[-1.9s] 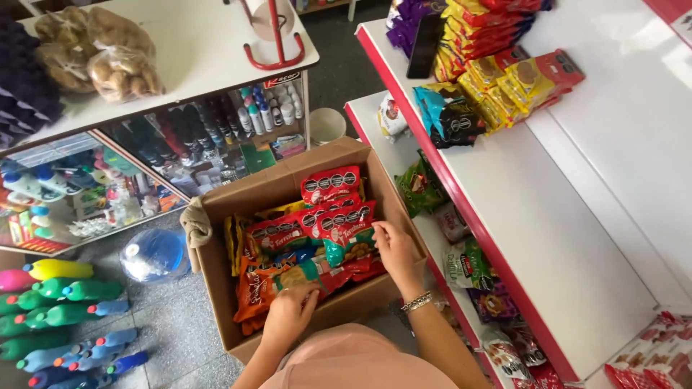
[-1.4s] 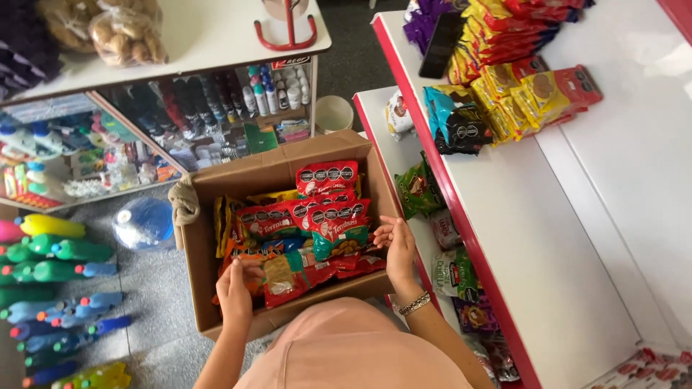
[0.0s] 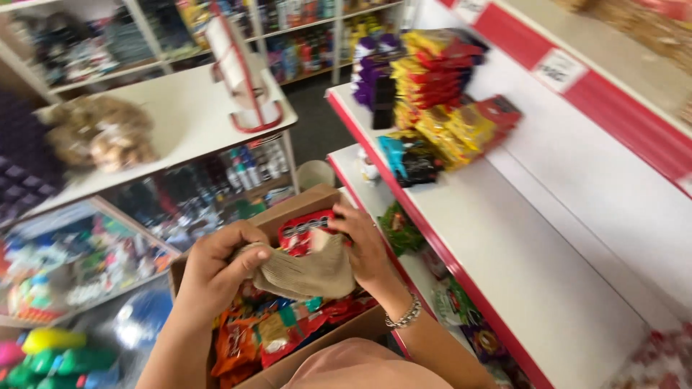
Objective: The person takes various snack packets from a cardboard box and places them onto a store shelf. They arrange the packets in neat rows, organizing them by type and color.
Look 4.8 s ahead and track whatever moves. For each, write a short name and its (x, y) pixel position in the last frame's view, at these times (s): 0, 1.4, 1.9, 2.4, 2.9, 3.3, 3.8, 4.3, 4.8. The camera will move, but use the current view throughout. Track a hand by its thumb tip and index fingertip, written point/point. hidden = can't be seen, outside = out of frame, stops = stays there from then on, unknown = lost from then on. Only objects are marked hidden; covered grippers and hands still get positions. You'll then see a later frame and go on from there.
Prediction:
beige cleaning cloth: (305, 272) (550, 318) (540, 272) (489, 238) (496, 192) (476, 189) (517, 245) (596, 348) (514, 203)
left hand: (265, 248)/(266, 256) (539, 279)/(543, 268) (403, 295)/(406, 294) (340, 318)/(341, 311) (342, 316)/(343, 310) (343, 315)/(343, 316) (351, 323)/(342, 308) (354, 322)/(345, 314) (361, 319)/(346, 305)
right hand: (332, 243)/(328, 224) (618, 351)/(613, 354) (543, 242)/(592, 263) (484, 260)/(482, 237) (476, 194)/(484, 180) (446, 191)/(469, 168) (492, 256)/(508, 231) (573, 320)/(603, 330) (478, 196)/(503, 195)

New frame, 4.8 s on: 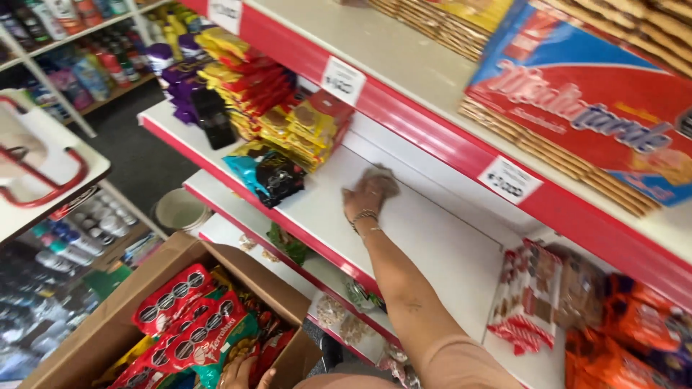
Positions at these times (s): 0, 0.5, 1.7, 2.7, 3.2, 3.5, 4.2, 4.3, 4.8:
beige cleaning cloth: (378, 180) (323, 228) outside outside stops
red and green Terrabusi packet: (214, 340) (214, 340) (214, 340) (204, 349) (263, 345) (340, 202) (364, 145) (356, 149) (361, 148)
red and green Terrabusi packet: (182, 333) (182, 333) (182, 333) (182, 333) (182, 333) (182, 333) (182, 333) (182, 333) (208, 332)
left hand: (274, 365)/(255, 355) (265, 367)/(256, 361) outside (189, 340)/(189, 350) (227, 332)/(227, 317) (208, 371)/(212, 364) outside outside (175, 341)/(171, 337)
right hand: (344, 188)/(366, 179) (336, 253)/(317, 247) (318, 369)/(309, 359) (293, 382)/(287, 375) (287, 304)/(288, 302) (352, 192)/(358, 197) (391, 125)/(388, 114) (370, 153)/(377, 129) (284, 328)/(276, 303)

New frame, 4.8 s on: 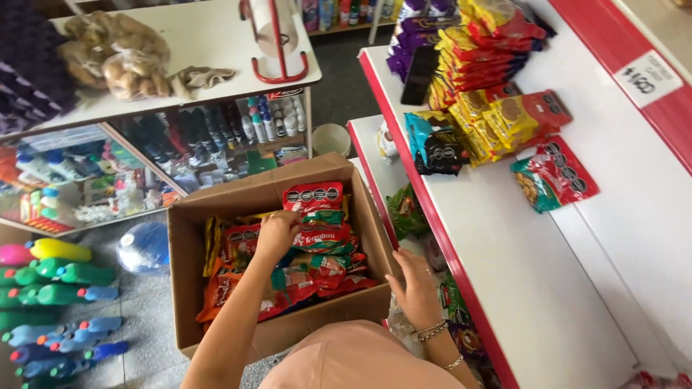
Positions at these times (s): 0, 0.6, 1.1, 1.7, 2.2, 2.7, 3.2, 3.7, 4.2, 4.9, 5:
red and green Terrabusi packet: (322, 239) (342, 272) (364, 267) (523, 180) (536, 174) (543, 175) stops
red and green Terrabusi packet: (314, 201) (314, 201) (314, 201) (314, 201) (314, 201) (314, 210) (327, 222) (317, 259) (318, 267) (328, 248) (322, 244)
left hand: (299, 229)/(299, 224) (321, 256)/(335, 223) (324, 243)/(330, 259) (311, 286)/(317, 293) (311, 286)/(317, 293) (283, 203)/(277, 202) (288, 212)/(293, 223) (293, 268)/(297, 241) (276, 239)/(282, 260) (300, 249)/(306, 254) (295, 248)/(287, 267)
right hand: (385, 274)/(392, 251) (359, 253)/(366, 251) (383, 239)/(390, 243) (547, 169)/(549, 182) (567, 174)/(586, 165) (412, 256)/(412, 243) (367, 259)/(372, 239) (354, 234)/(343, 228) (347, 236)/(358, 249) (363, 224)/(364, 231) (359, 230)/(365, 220)

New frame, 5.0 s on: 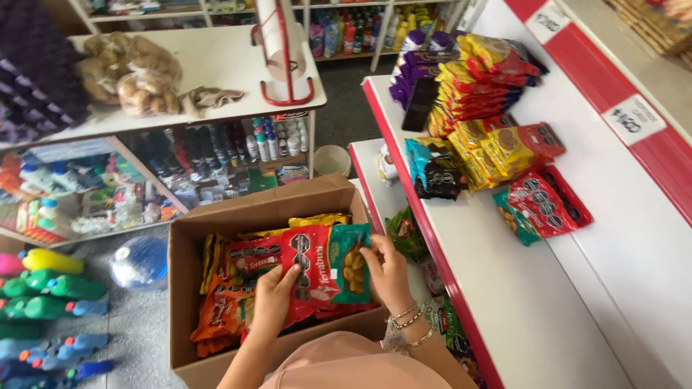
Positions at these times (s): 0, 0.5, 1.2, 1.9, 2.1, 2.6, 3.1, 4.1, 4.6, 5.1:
red and green Terrabusi packet: (327, 264) (358, 288) (525, 208) (523, 205) (532, 205) stops
red and green Terrabusi packet: (253, 258) (253, 258) (253, 258) (253, 258) (253, 258) (263, 255) (307, 265) (353, 283) (508, 220) (513, 214)
left hand: (298, 267)/(289, 286) (332, 274)/(335, 263) (291, 294)/(296, 289) (286, 305)/(290, 303) (275, 310)/(278, 306) (247, 253)/(242, 234) (291, 253)/(292, 253) (320, 286)/(324, 289) (305, 284)/(312, 279) (297, 282)/(305, 280)
right hand: (363, 251)/(369, 241) (359, 272)/(356, 273) (549, 214)/(545, 217) (474, 211)/(484, 201) (476, 224)/(475, 218) (399, 277)/(391, 272) (348, 297)/(364, 255) (389, 265)/(374, 269) (541, 231)/(525, 236) (467, 230)/(482, 217)

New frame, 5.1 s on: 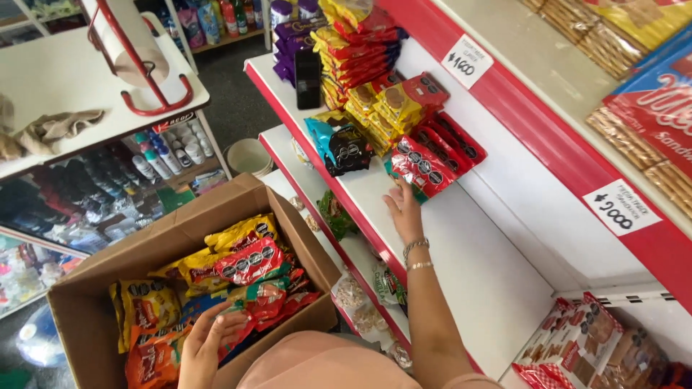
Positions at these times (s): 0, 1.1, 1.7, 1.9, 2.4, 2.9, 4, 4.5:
red and green Terrabusi packet: (251, 263) (263, 270) (249, 267) (245, 282) (241, 300) (256, 300) (408, 173) (412, 171)
left hand: (221, 311)/(232, 303) (249, 265)/(247, 260) (243, 287)/(240, 284) (247, 307)/(235, 298) (243, 322)/(230, 312) (239, 307)/(233, 296) (215, 335)/(217, 326) (239, 350)/(228, 328)
right hand: (384, 196)/(396, 179) (301, 293)/(302, 265) (256, 281)/(269, 251) (261, 293)/(271, 271) (259, 321)/(259, 290) (284, 275)/(280, 270) (370, 198)/(380, 183) (327, 261)/(324, 253)

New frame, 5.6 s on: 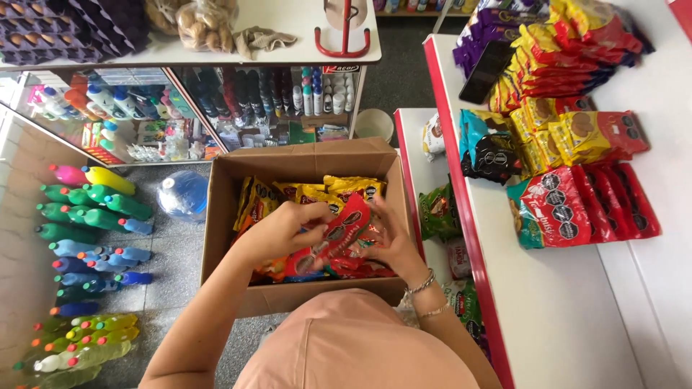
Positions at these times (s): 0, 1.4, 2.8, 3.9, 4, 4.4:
red and green Terrabusi packet: (334, 234) (350, 251) (528, 209) stops
red and green Terrabusi packet: (350, 247) (350, 247) (350, 247) (339, 247) (345, 245) (372, 223)
left hand: (322, 227)/(330, 227) (347, 271)/(338, 254) (314, 240)/(320, 236) (317, 272)/(319, 252) (325, 245)/(327, 244) (360, 215)/(365, 211)
right hand: (356, 255)/(376, 195) (351, 262)/(355, 244) (551, 227)/(576, 232) (432, 243)/(426, 237) (429, 242)/(422, 236) (390, 243)/(420, 208)

